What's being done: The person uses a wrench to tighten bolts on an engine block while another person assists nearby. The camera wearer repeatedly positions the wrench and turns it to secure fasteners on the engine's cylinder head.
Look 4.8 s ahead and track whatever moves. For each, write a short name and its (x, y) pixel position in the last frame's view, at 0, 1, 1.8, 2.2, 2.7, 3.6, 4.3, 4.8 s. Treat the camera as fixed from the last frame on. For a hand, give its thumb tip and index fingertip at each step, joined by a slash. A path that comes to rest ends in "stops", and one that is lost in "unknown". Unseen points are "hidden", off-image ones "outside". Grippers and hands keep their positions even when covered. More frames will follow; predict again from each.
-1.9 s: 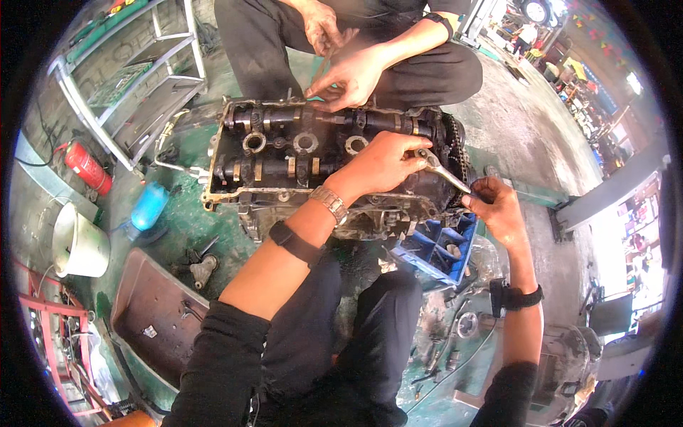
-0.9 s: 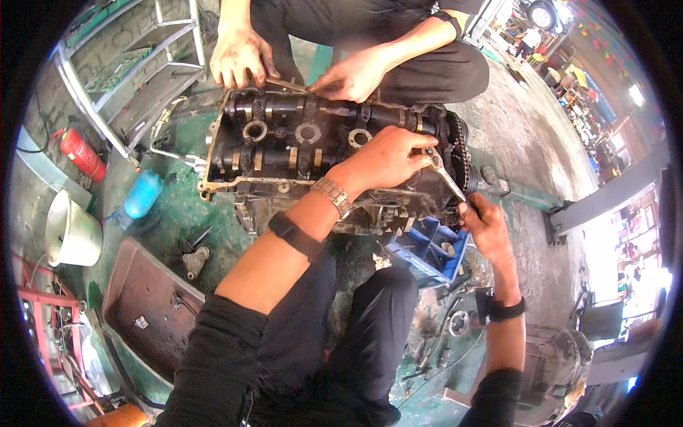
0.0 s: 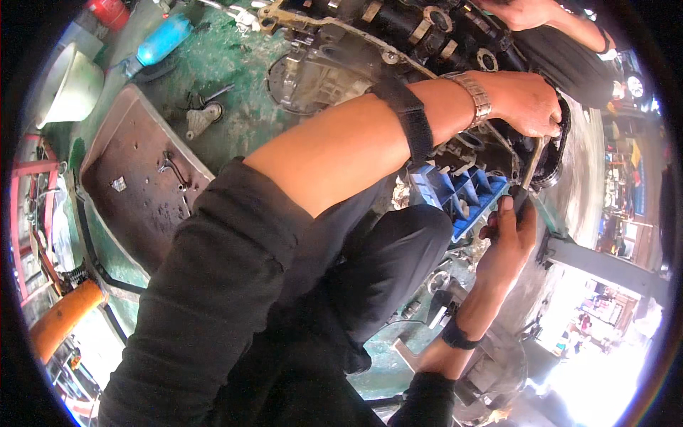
silver ratchet wrench with black grip: (530, 171) (507, 154) (525, 158) (529, 159) (539, 155) (546, 162) (537, 163) (513, 159)
left hand: (553, 135)/(552, 120) (538, 116)/(536, 108) (530, 116)/(530, 104) (531, 115)/(534, 104) (530, 117)/(534, 106) (556, 135)/(550, 121) unknown
right hand: (510, 196)/(507, 193) (475, 171)/(479, 170) (508, 188)/(504, 193) (516, 191)/(513, 198) (537, 181)/(545, 180) (543, 183)/(536, 189) (523, 192)/(514, 182) (483, 174)/(486, 169)

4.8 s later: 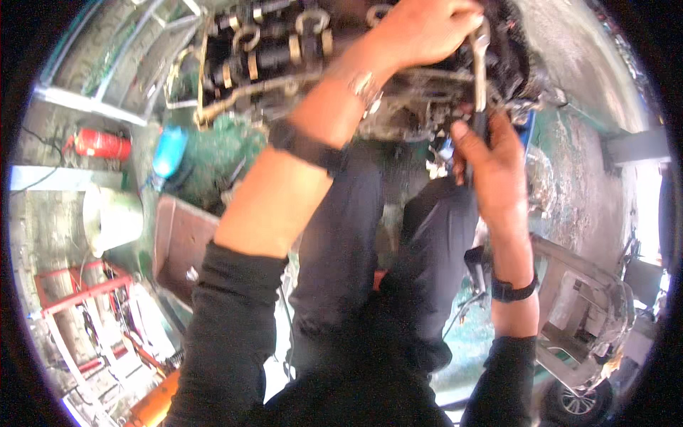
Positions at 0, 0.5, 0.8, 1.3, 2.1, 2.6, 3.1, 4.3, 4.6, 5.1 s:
silver ratchet wrench with black grip: (479, 88) (508, 73) (497, 70) (505, 71) (511, 68) (502, 66) (480, 85) (512, 73) (517, 72) (519, 60)
left hand: (478, 22)/(473, 22) (470, 7)/(465, 24) (469, 13)/(463, 19) (471, 27)/(467, 17) (476, 31)/(473, 21) (466, 30)/(463, 10) (461, 25)/(462, 13) (480, 15)/(472, 29) (479, 24)/(470, 31) (482, 29)/(475, 29)
right hand: (456, 124)/(462, 116) (503, 116)/(508, 124) (501, 114)/(504, 120) (518, 108)/(524, 117) (529, 99)/(540, 105) (514, 93)/(529, 112) (458, 137)/(499, 121) (524, 110)/(527, 111) (532, 106)/(539, 108) (537, 88)/(548, 84)

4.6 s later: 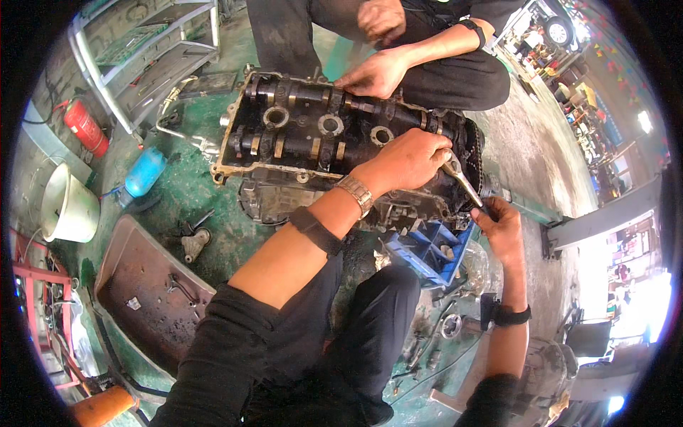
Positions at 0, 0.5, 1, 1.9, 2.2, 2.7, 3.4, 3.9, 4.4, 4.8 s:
silver ratchet wrench with black grip: (468, 189) (472, 180) (474, 180) (480, 176) (483, 172) (482, 178) (464, 188) (470, 189) (467, 186) (465, 187)
left hand: (450, 153)/(442, 155) (451, 157)/(446, 154) (452, 158)/(446, 156) (462, 144)/(452, 145) (468, 144)/(458, 140) (464, 144)/(466, 137) (452, 157)/(448, 150) (453, 153)/(446, 151) (446, 158)/(442, 148) (445, 158)/(441, 147)
right hand: (475, 214)/(481, 215) (482, 201)/(492, 196) (486, 194)/(499, 193) (486, 193)/(496, 197) (485, 199)/(496, 203) (481, 205)/(492, 210) (465, 212)/(472, 214) (475, 213)/(482, 212) (473, 208)/(483, 205) (470, 211)/(479, 209)

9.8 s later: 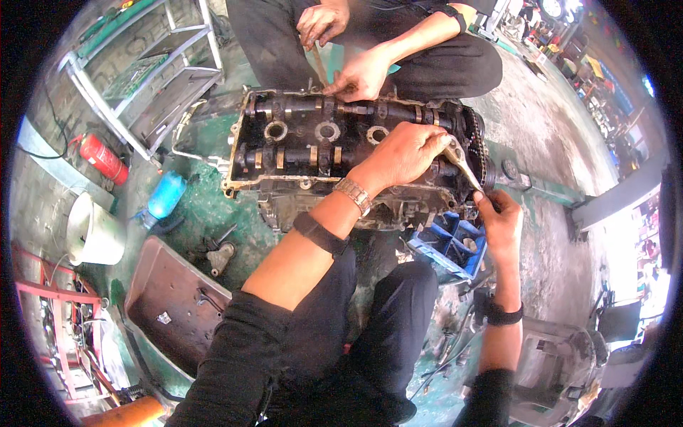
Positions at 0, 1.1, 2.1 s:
silver ratchet wrench with black grip: (468, 174) (475, 181) (475, 190)
left hand: (450, 140)/(443, 141) (450, 170)/(444, 160) (455, 172)/(444, 162)
right hand: (478, 195)/(481, 204) (490, 196)/(499, 203) (484, 210)/(486, 212)

